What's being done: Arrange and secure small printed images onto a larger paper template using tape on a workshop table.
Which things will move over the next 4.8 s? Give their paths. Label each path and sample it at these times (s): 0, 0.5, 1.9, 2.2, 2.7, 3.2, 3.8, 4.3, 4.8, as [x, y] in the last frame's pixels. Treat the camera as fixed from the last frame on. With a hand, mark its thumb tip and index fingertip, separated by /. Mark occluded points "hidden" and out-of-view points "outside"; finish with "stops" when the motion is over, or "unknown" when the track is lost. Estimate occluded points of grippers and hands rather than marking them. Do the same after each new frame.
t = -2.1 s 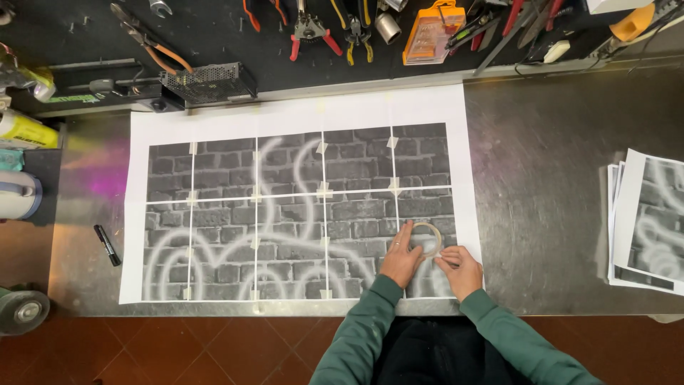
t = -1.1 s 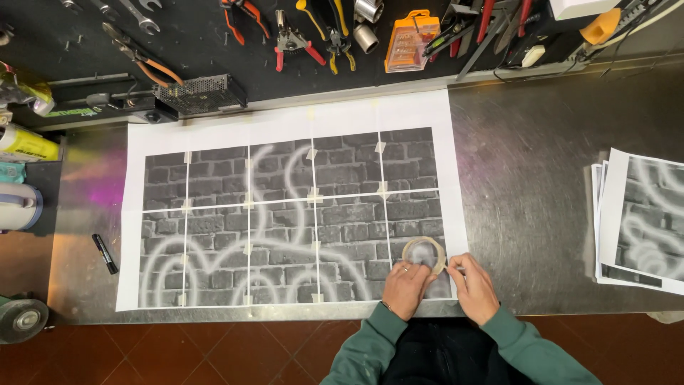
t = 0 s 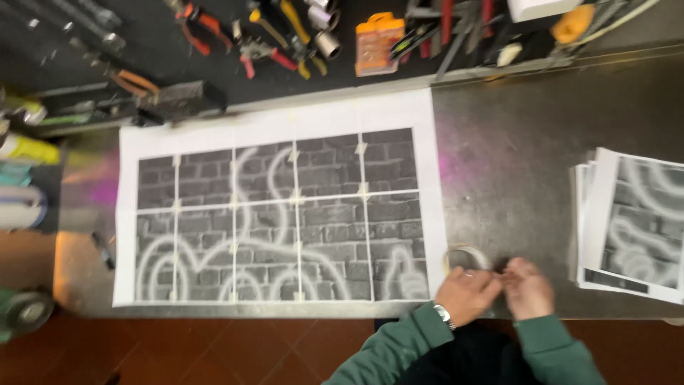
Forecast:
roll of masking tape: [466, 264] [465, 269] [485, 260] [485, 260] [485, 260] [485, 260] [485, 260] [470, 253] [463, 251]
small piece of masking tape: hidden [465, 263] [377, 298] [375, 301] [374, 304] [376, 296] stops
left hand: [490, 292]/[494, 287] [450, 301]/[465, 280] [380, 339]/[379, 317] [382, 338]/[381, 316] [381, 336]/[380, 317] [378, 340]/[382, 311] [440, 291]/[455, 274] [479, 273]/[497, 262] [486, 259]/[484, 255]
right hand: [520, 263]/[516, 264] [473, 268]/[474, 262] [373, 291]/[374, 286] [370, 299]/[372, 292] [369, 304]/[369, 290] [370, 292]/[378, 275] [489, 283]/[508, 277] [493, 282]/[503, 278] [496, 254]/[501, 252]

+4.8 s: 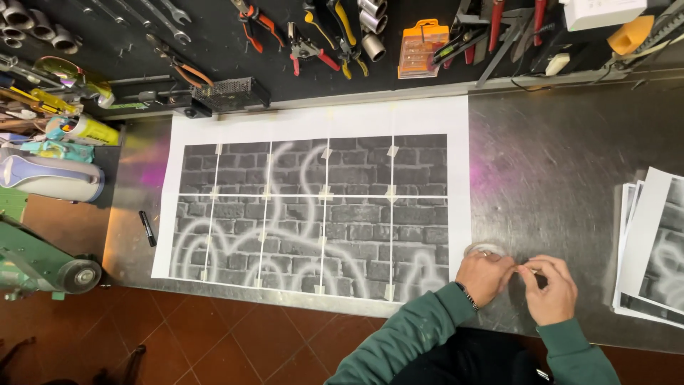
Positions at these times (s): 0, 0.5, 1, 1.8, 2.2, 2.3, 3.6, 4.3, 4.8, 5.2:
roll of masking tape: [486, 260] [504, 263] [496, 265] [496, 265] [496, 265] [496, 265] [474, 272] [380, 282] [275, 291] [275, 285]
small piece of masking tape: hidden [547, 232] [480, 201] [469, 203] hidden hidden hidden hidden hidden hidden
small piece of masking tape: hidden hidden hidden hidden hidden hidden hidden [436, 233] [426, 206] [433, 201]
left hand: [510, 271]/[508, 266] [512, 286]/[541, 283] [473, 239]/[469, 218] [463, 231]/[470, 219] [460, 233]/[469, 217] [458, 232]/[468, 218] [488, 287]/[498, 277] [403, 299]/[410, 291] [301, 303]/[303, 296] [302, 296]/[303, 290]
right hand: [522, 267]/[527, 265] [553, 235]/[555, 230] [479, 200]/[481, 197] [470, 203]/[474, 202] [469, 198]/[486, 183] [467, 198]/[485, 182] [502, 290]/[510, 285] [446, 230]/[447, 224] [440, 207]/[453, 193] [453, 192]/[466, 194]

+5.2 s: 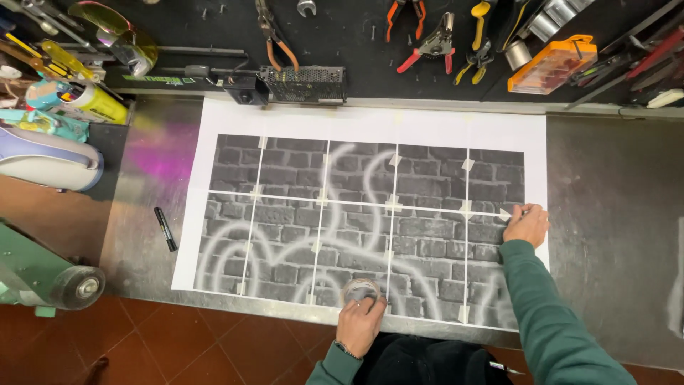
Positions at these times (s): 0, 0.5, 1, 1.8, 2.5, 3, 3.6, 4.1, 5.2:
roll of masking tape: [362, 295] [383, 282] [367, 291] [287, 283] [271, 288] [279, 291] [291, 287] [282, 283] [262, 289]
left hand: [380, 308]/[384, 301] [399, 291]/[399, 270] [385, 289]/[383, 285] [314, 297]/[317, 290] [296, 296]/[298, 288] [304, 299]/[306, 292] [303, 288]/[309, 276] [301, 285]/[302, 276] [291, 301]/[293, 291]
right hand: [512, 207]/[525, 210] [401, 288]/[398, 267] [394, 283]/[392, 277] [439, 216]/[447, 202] [436, 206]/[460, 197] [439, 200]/[462, 200] [344, 267]/[348, 246] [311, 286]/[305, 274] [365, 204]/[369, 190]

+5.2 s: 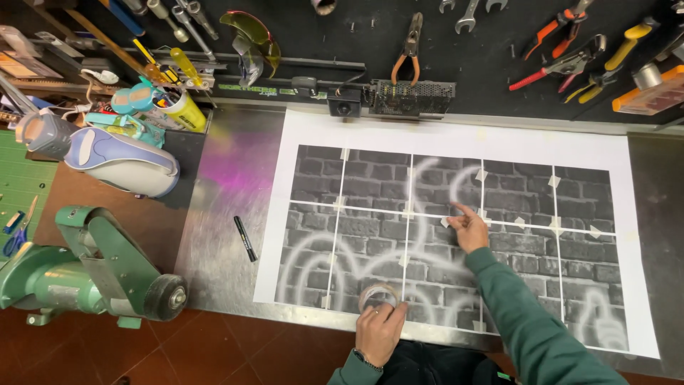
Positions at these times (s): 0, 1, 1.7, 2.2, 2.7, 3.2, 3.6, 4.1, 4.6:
roll of masking tape: [379, 301] [355, 314] [312, 289] [275, 277] [280, 271] [277, 281] stops
small piece of masking tape: hidden hidden hidden hidden [351, 260] [390, 207] [388, 210] [384, 209] [382, 212]
left hand: [402, 314]/[405, 303] [375, 313]/[375, 305] [320, 294]/[320, 269] [290, 281]/[293, 272] [295, 287]/[301, 276] [295, 292]/[296, 283] [294, 289]/[295, 281] [290, 288]/[291, 281] [282, 281]/[289, 269]
right hand: [449, 218]/[452, 205] [434, 209]/[449, 201] [326, 288]/[326, 270] [300, 285]/[305, 277] [353, 265]/[352, 260] [387, 207]/[390, 204] [383, 211]/[386, 206] [378, 206]/[402, 190] [340, 263]/[342, 245]

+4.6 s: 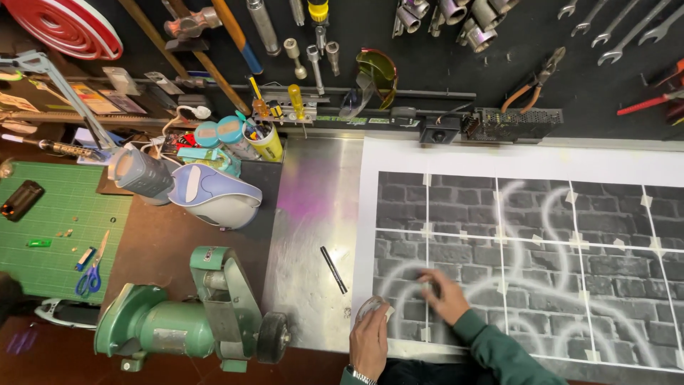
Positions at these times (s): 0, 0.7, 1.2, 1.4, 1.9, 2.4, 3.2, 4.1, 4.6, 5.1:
roll of masking tape: [373, 314] [366, 311] [360, 307] [358, 304] [344, 300] [340, 302] [328, 323] [374, 337] [440, 343] [525, 369]
small piece of masking tape: hidden hidden hidden hidden [396, 246] [389, 231] [387, 233] [398, 228] stops
left hand: [382, 317]/[386, 303] [379, 314]/[377, 293] [376, 307]/[376, 300] [374, 306]/[373, 298] [364, 310]/[364, 299] [360, 311]/[359, 302] [350, 328]/[350, 320] [388, 347]/[391, 328] [452, 353]/[453, 345] outside/[556, 378]
right hand: [424, 291]/[422, 273] [388, 315]/[389, 303] [383, 307]/[383, 303] [381, 304]/[382, 299] [401, 246]/[403, 226] [391, 232]/[400, 218] [385, 233]/[405, 223] [394, 343]/[396, 329] [473, 356]/[474, 339] [584, 333]/[584, 328]

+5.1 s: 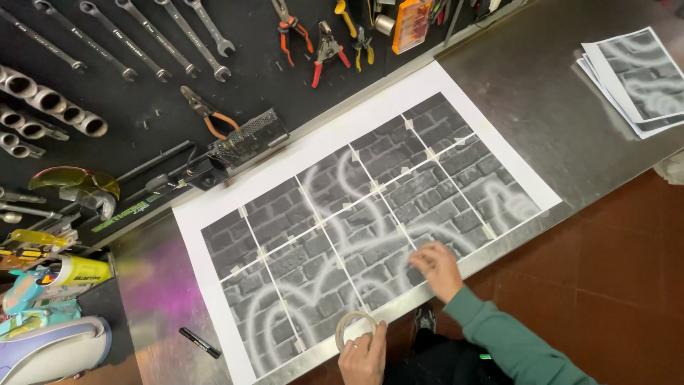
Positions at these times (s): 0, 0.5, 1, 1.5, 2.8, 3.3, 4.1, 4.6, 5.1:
roll of masking tape: [356, 330] [374, 328] [375, 322] [348, 311] [502, 222] [576, 176] [593, 166] stops
small piece of masking tape: [414, 260] [469, 183] [467, 184] [461, 186] hidden [469, 187] stops
left hand: [379, 335]/[379, 322] [396, 331]/[395, 318] [397, 325]/[396, 312] [371, 315]/[371, 303] [519, 232]/[521, 224] [584, 189]/[604, 176] [420, 248]/[398, 235] [425, 242]/[398, 224] [232, 284]/[220, 281]
right hand: [413, 262]/[412, 258] [460, 194]/[461, 174] [458, 196]/[461, 178] [455, 192]/[471, 178] [508, 212]/[504, 210] [605, 233]/[603, 230] [554, 213]/[553, 209] [538, 241]/[534, 233] [512, 149]/[513, 146]

